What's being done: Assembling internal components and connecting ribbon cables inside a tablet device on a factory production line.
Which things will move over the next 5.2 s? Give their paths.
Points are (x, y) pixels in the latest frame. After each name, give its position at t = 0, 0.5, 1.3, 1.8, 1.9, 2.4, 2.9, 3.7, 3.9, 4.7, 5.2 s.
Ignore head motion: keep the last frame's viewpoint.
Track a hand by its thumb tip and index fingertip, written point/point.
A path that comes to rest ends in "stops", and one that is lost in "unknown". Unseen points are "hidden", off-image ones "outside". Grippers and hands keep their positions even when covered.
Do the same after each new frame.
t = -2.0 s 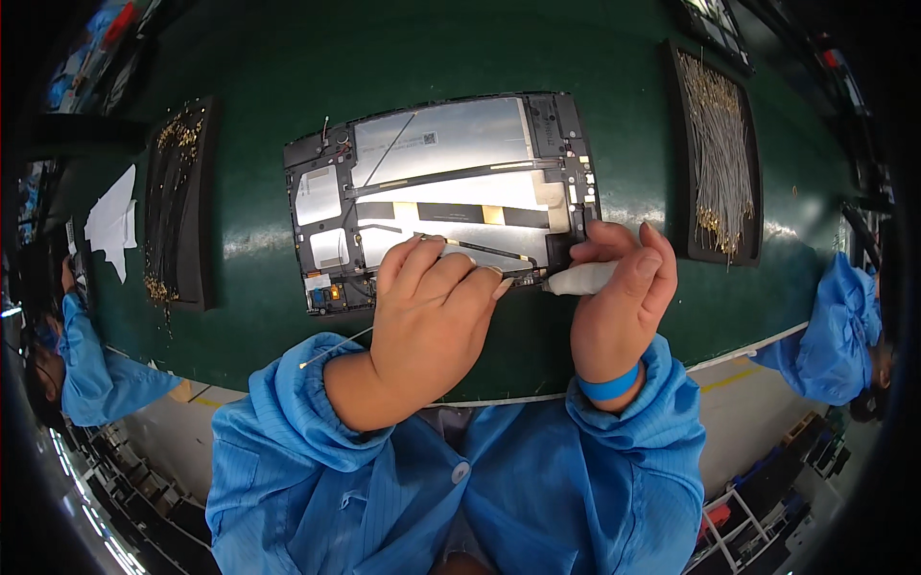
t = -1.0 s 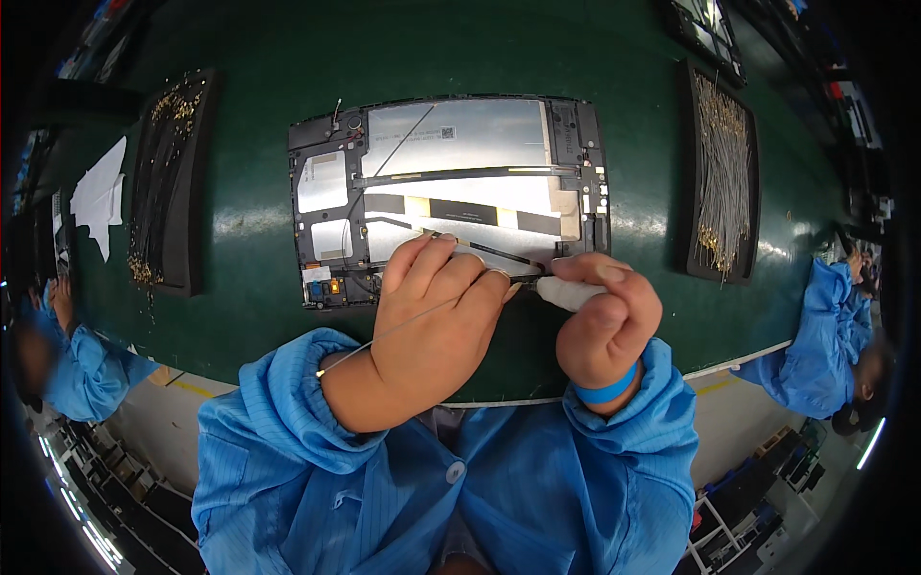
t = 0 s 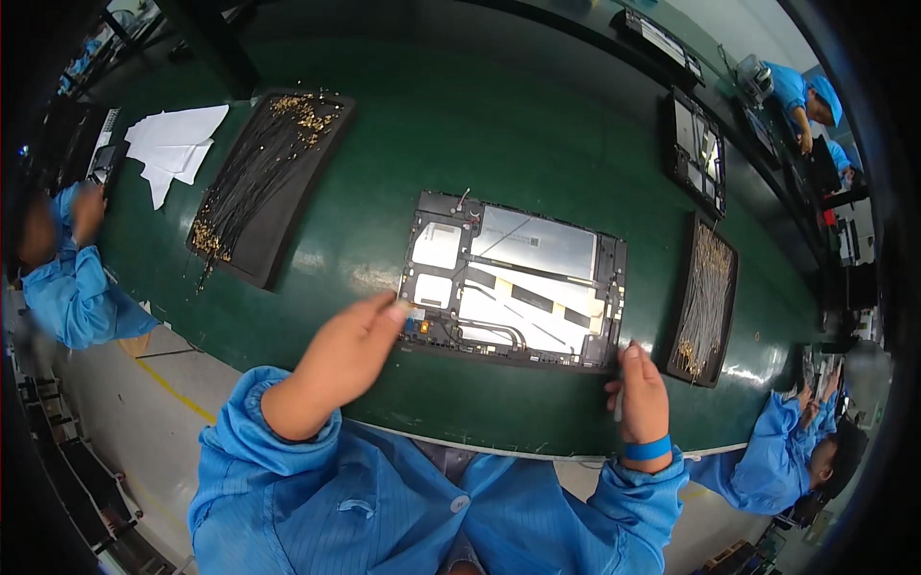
open tablet assembly on foam pad: (514, 280) (528, 254) (335, 59) stops
small white glue bottle: (619, 404) (615, 385) (542, 337) (487, 302) (486, 305) (481, 320) (459, 308) hidden hidden hidden hidden
left hand: (388, 302)/(385, 295) (397, 242)/(398, 236) (408, 253)/(401, 242) (452, 332)/(454, 299) (452, 336)/(454, 306) (447, 350)/(458, 338) (431, 336)/(441, 332) (469, 361)/(480, 357) (519, 389)/(525, 387) (433, 293)/(425, 278) (429, 301)/(418, 286)
right hand: (635, 349)/(628, 343) (625, 325)/(600, 348) (483, 246)/(488, 241) (452, 313)/(469, 279) (452, 321)/(469, 282) (453, 339)/(464, 292) (429, 335)/(437, 284) (464, 358)/(483, 316) (539, 394)/(559, 372) (616, 430)/(626, 419) (591, 331)/(584, 316)

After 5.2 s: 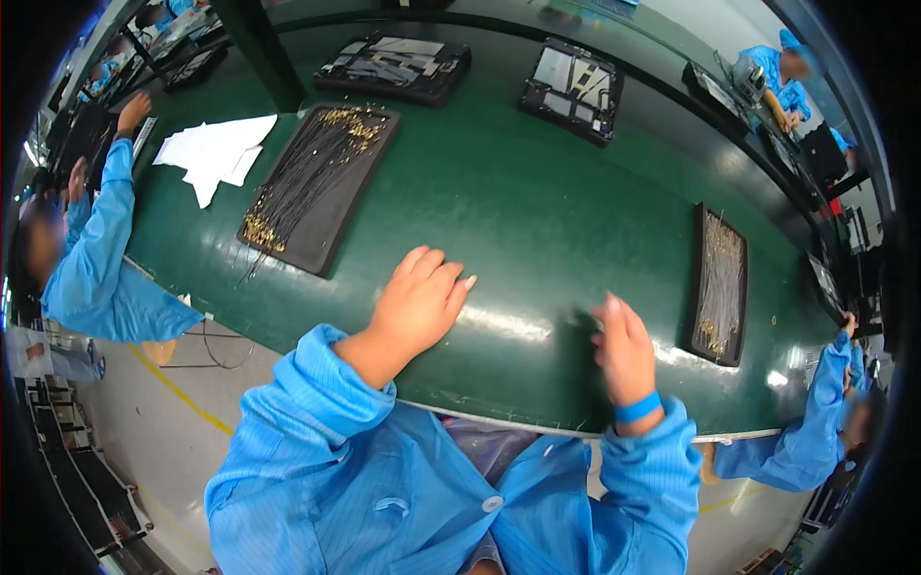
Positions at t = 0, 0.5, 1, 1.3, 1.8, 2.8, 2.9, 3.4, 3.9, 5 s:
open tablet assembly on foam pad: (571, 89) (565, 65) (545, 67) (511, 151) (530, 275) (533, 301) (536, 296) (537, 283) stops
small white glue bottle: hidden (565, 165) (577, 156) (550, 299) (489, 418) hidden hidden hidden (520, 384) hidden
left hand: (467, 284)/(457, 271) (479, 294)/(466, 277) (491, 296)/(475, 278) (474, 241)/(473, 248) (465, 240)/(478, 252) (449, 283)/(438, 275) (449, 276)/(436, 263) (324, 174)/(318, 176) (316, 167)/(309, 169) (318, 183)/(312, 180)
right hand: (611, 304)/(604, 297) (591, 124)/(573, 140) (591, 119)/(581, 129) (563, 234)/(543, 250) (476, 421)/(466, 408) (625, 349)/(622, 342) (624, 340)/(622, 333) (562, 381)/(567, 353) (494, 380)/(498, 355) (528, 356)/(520, 345)

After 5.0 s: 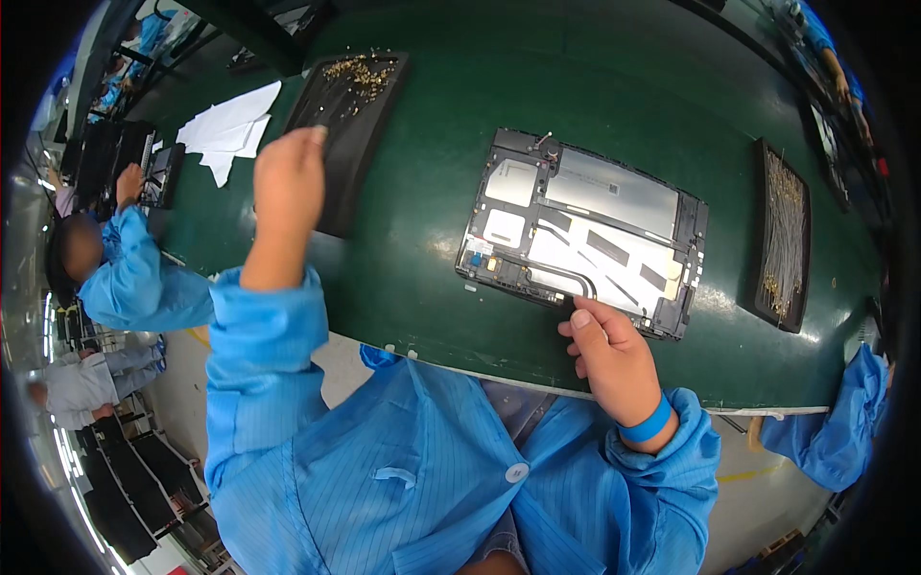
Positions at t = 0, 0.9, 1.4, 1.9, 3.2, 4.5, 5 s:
small white glue bottle: hidden (602, 335) (578, 381) (594, 292) (568, 274) hidden hidden
thin black antenna cable: hidden (520, 258) (429, 287) (420, 282) (428, 287) hidden hidden
left hand: (322, 141)/(316, 139) (456, 265)/(465, 243) (514, 325)/(529, 306) (515, 306)/(525, 289) (462, 280)/(478, 297) (480, 299)/(486, 302) (476, 287)/(488, 301)
right hand: (574, 318)/(567, 302) (595, 265)/(571, 269) (564, 316)/(546, 327) (635, 272)/(626, 240) (596, 234)/(584, 225) (525, 236)/(519, 234) (766, 334)/(765, 334)

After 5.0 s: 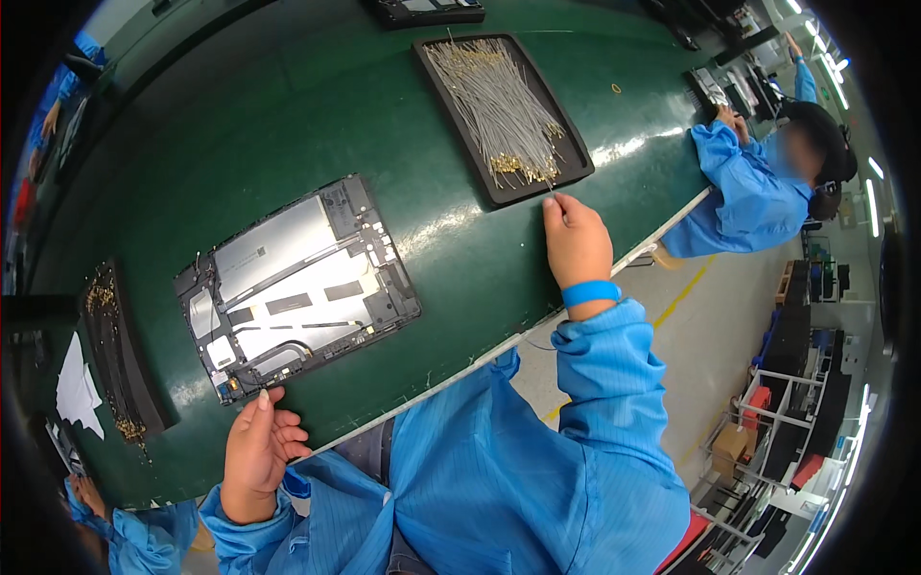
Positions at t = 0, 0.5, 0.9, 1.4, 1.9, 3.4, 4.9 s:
open tablet assembly on foam pad: (427, 10) (427, 10) (427, 10) (427, 10) (427, 10) (427, 10) (249, 37)
small white glue bottle: hidden (423, 398) (411, 343) (379, 327) hidden (369, 309) (301, 91)
thin gray antenna cable: (548, 187) (358, 404) (261, 385) (316, 347) (307, 351) hidden hidden
left hand: (258, 397)/(281, 394) (360, 430)/(351, 401) (347, 366)/(340, 350) (350, 360)/(346, 343) (345, 366)/(342, 341) (273, 346)/(267, 319) (154, 217)/(168, 217)
right hand: (556, 203)/(562, 200) (402, 406)/(404, 407) (396, 291)/(382, 284) (412, 313)/(396, 273) (337, 371)/(329, 347) (366, 269)/(364, 244) (305, 36)/(299, 62)

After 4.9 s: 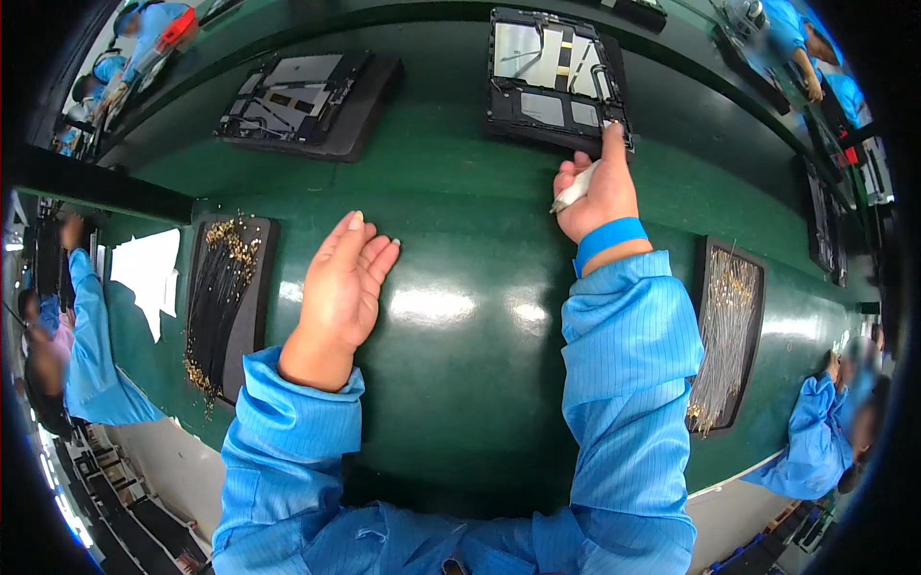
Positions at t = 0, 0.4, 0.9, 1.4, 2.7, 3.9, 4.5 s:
open tablet assembly on foam pad: (555, 81) (488, 235) (484, 354) stops
small white glue bottle: (577, 187) (470, 440) (470, 484) (469, 515) (480, 469) (465, 456) (479, 424)
thin black antenna cable: hidden hidden hidden (214, 299) (330, 453) stops
left hand: (355, 220)/(366, 217) (415, 279)/(444, 262) (280, 315)/(266, 298) (221, 306)/(220, 305) (418, 437)/(421, 431) (421, 437)/(426, 431) (371, 434)/(382, 434)
right hand: (615, 133)/(589, 150) (461, 388)/(436, 395) (412, 511)/(416, 487) (410, 504)/(410, 477) (483, 442)/(489, 399) (484, 454)/(490, 423) (505, 411)/(495, 377)

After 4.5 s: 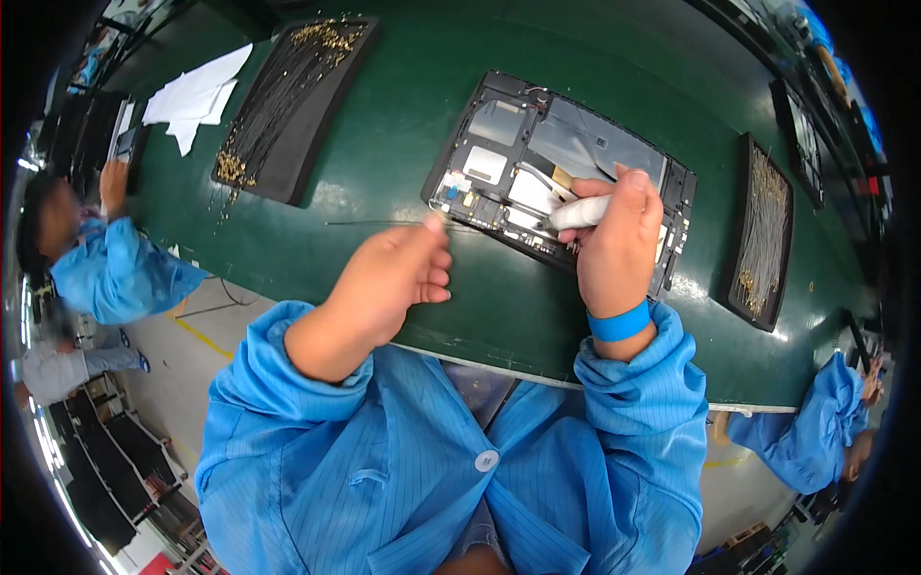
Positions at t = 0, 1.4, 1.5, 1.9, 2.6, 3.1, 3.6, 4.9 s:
open tablet assembly on foam pad: (561, 180) (561, 180) (561, 180) (561, 180) (561, 180) (561, 180) (561, 180) (555, 123)
small white glue bottle: (581, 213) (717, 287) (734, 360) (728, 365) (645, 334) (655, 293) hidden (603, 287)
thin black antenna cable: (403, 223) (546, 174) (546, 174) (546, 174) (546, 174) (546, 174) hidden hidden
thin gray antenna cable: hidden hidden hidden (752, 306) (478, 257) (510, 263) hidden hidden
left hand: (445, 223)/(450, 238) (432, 209)/(458, 233) (433, 210)/(459, 234) (443, 217)/(459, 234) (581, 287)/(598, 275) (574, 279)/(588, 268) (562, 277)/(571, 269) (553, 178)/(561, 178)
right hand: (624, 175)/(598, 169) (746, 240)/(733, 239) (768, 300)/(757, 301) (755, 318)/(741, 323) (675, 278)/(651, 269) (704, 300)/(691, 266) (612, 257)/(610, 268) (621, 215)/(588, 224)

